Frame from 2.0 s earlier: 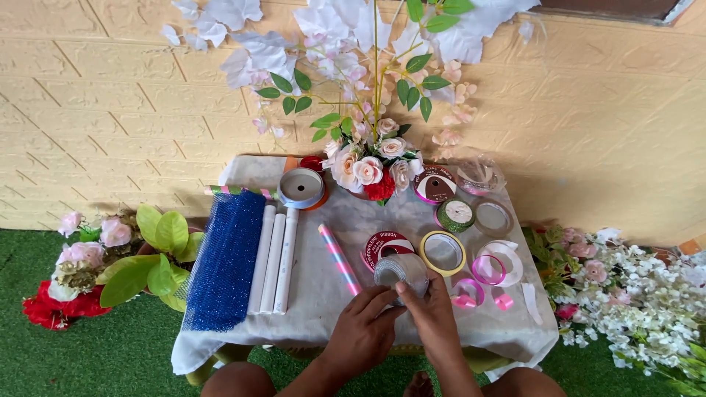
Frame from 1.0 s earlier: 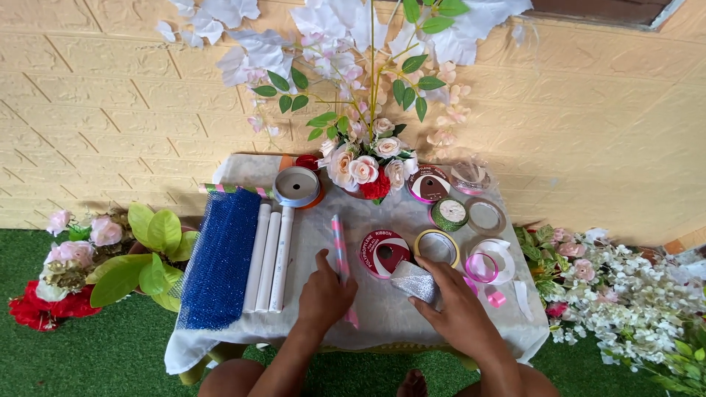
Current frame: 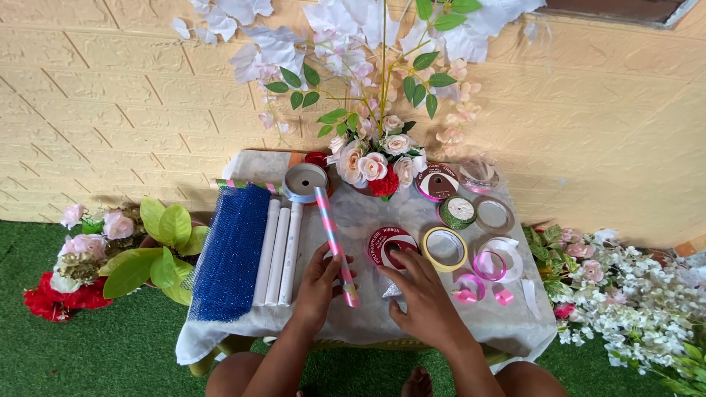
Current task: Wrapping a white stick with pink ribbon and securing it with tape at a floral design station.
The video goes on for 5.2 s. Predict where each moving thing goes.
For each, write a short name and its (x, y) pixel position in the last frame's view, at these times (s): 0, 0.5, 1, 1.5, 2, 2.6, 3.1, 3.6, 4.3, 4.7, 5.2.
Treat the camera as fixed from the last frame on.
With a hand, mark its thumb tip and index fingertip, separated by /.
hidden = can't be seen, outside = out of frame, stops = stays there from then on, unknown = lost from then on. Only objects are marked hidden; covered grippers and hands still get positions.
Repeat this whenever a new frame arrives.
pink and blue striped stick: (335, 247) (338, 249) (338, 249) (342, 253) (347, 257) (349, 257) (352, 258) (354, 258) (355, 259) (351, 260) (333, 254)
left hand: (338, 257)/(339, 245) (341, 260)/(341, 247) (342, 260)/(340, 247) (355, 265)/(354, 258) (358, 267)/(359, 260) (359, 270)/(365, 258) (360, 271)/(367, 253) (365, 276)/(368, 261) (364, 273)/(367, 262) (371, 282)/(367, 267) (349, 268)/(344, 248)
right hand: (392, 300)/(380, 268) (389, 296)/(381, 275) (382, 296)/(375, 279) (388, 288)/(382, 276) (385, 293)/(373, 279) (364, 300)/(369, 282) (366, 306)/(367, 292) (361, 300)/(370, 295) (367, 301)/(372, 291) (371, 298)/(371, 288) (383, 301)/(386, 274)

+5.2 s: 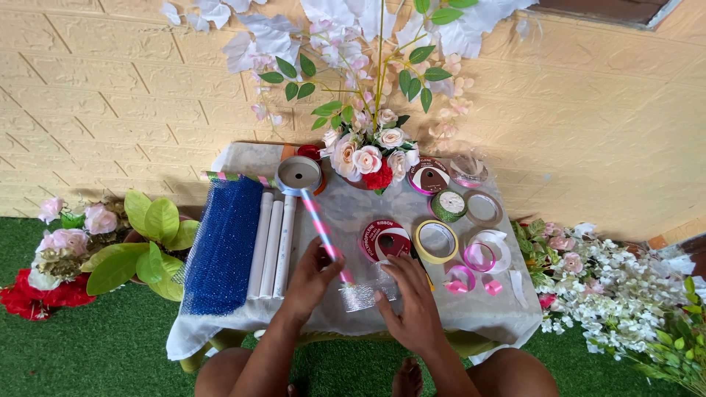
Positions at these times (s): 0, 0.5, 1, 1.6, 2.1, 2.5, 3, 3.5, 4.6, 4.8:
pink and blue striped stick: (329, 247) (299, 244) (321, 250) (346, 269) (354, 270) (352, 270) (353, 273) (349, 270) (329, 263) (337, 272)
silver glitter ribbon roll: (386, 282) (393, 280) (393, 275) (391, 275) (392, 279) (391, 280) (393, 280) (394, 280) (401, 298) (401, 304)
left hand: (344, 260)/(339, 242) (306, 237)/(312, 232) (327, 245)/(329, 241) (371, 270)/(361, 263) (378, 277)/(372, 263) (376, 277)/(368, 265) (378, 278)/(370, 268) (377, 272)/(367, 264) (354, 271)/(341, 265) (364, 281)/(346, 275)
right hand: (378, 293)/(381, 266) (383, 279)/(383, 261) (387, 272)/(385, 261) (384, 274)/(385, 258) (380, 300)/(384, 250) (385, 295)/(384, 257) (384, 297)/(382, 259) (386, 298)/(385, 259) (391, 317)/(390, 272) (391, 320)/(384, 284)

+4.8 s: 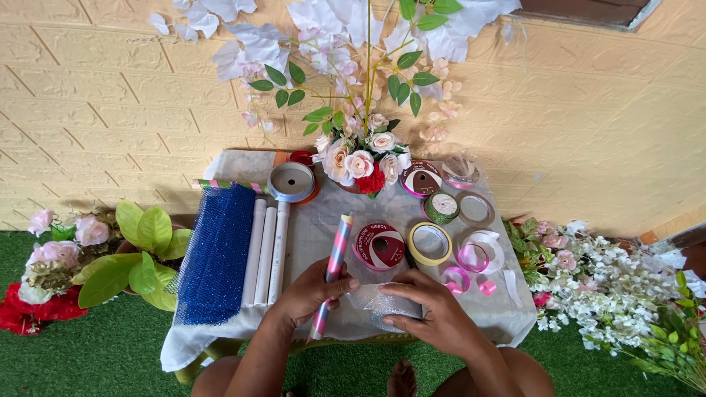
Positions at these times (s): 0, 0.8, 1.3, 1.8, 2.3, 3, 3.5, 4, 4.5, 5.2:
pink and blue striped stick: (331, 277) (337, 242) (351, 292) (350, 294) (344, 313) (346, 291) (350, 292) (346, 292) (349, 291) (349, 300)
silver glitter ribbon roll: (395, 308) (411, 258) (391, 228) (398, 245) (383, 248) (399, 252) (405, 253) (409, 258) (414, 259) (406, 254)
left hand: (358, 285)/(340, 279) (345, 228)/(352, 222) (371, 263)/(368, 247) (367, 273)/(368, 264) (374, 292)/(382, 271) (364, 269)/(347, 222) (365, 269)/(365, 230) (363, 272)/(370, 235) (361, 274)/(374, 245) (354, 282)/(375, 258)
right hand: (386, 324)/(377, 287) (401, 275)/(394, 245) (384, 247)/(373, 216) (389, 260)/(384, 228) (386, 267)/(368, 240) (403, 272)/(389, 240) (401, 271)/(391, 240) (404, 274)/(394, 248) (405, 277)/(394, 255) (401, 265)/(385, 252)

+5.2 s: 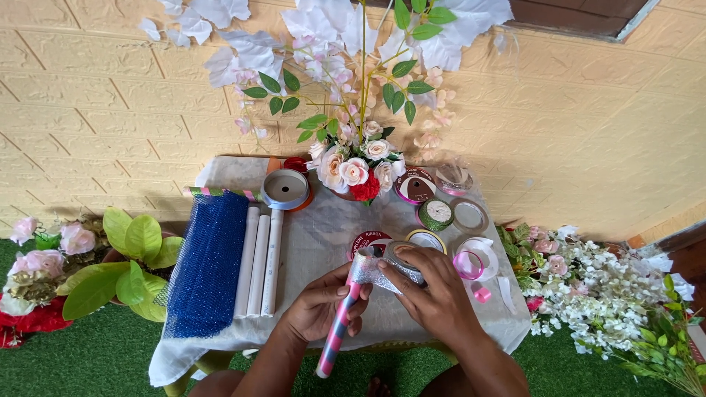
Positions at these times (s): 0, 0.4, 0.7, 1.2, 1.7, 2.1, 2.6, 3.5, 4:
pink and blue striped stick: (344, 312) (342, 314) (344, 312) (334, 309) (329, 310) (324, 307) (327, 306) (336, 308) (339, 309)
silver glitter ribbon roll: (403, 265) (399, 260) (399, 260) (385, 284) (378, 287) (377, 282) (379, 275) (381, 283) (382, 286)
right hand: (397, 276)/(382, 263) (390, 272)/(376, 255) (390, 271)/(377, 257) (376, 295)/(379, 261) (370, 302)/(373, 262) (371, 301)/(379, 258) (370, 280)/(378, 254) (376, 273)/(374, 265) (379, 272)/(378, 272)

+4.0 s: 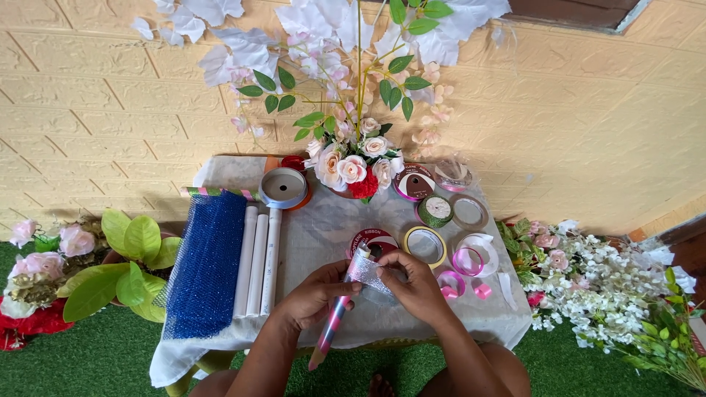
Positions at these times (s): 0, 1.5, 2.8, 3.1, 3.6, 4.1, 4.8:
left hand: (361, 289)/(368, 271) (361, 289)/(370, 281) (362, 279)/(369, 278) (362, 280)/(369, 278) (362, 282)/(366, 286) (362, 285)/(367, 291) (362, 286)/(371, 278)

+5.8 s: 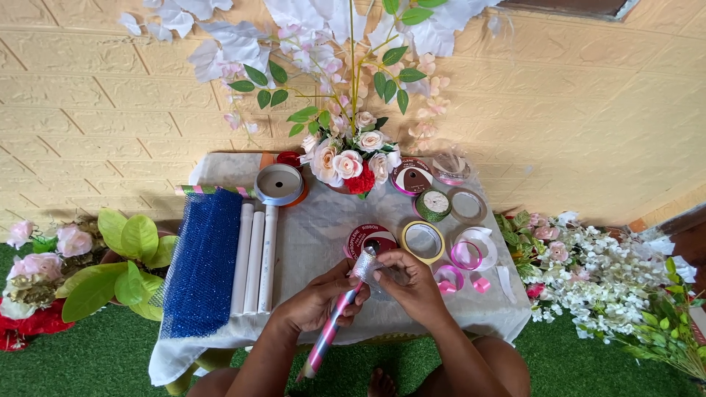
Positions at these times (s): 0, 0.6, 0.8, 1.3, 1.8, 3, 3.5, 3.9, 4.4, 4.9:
left hand: (358, 284)/(371, 261) (359, 288)/(373, 270) (359, 292)/(368, 279) (360, 292)/(369, 281) (362, 293)/(371, 282) (364, 288)/(375, 285) (365, 290)/(372, 292) (361, 281)/(373, 277) (359, 286)/(373, 279) (360, 287)/(376, 272)
right hand: (376, 274)/(376, 261) (386, 270)/(378, 266) (388, 272)/(382, 271) (381, 280)/(378, 258) (378, 276)/(372, 259) (377, 276)/(371, 262) (380, 279)/(383, 274) (377, 284)/(381, 277) (378, 286)/(378, 279) (380, 278)/(367, 272)

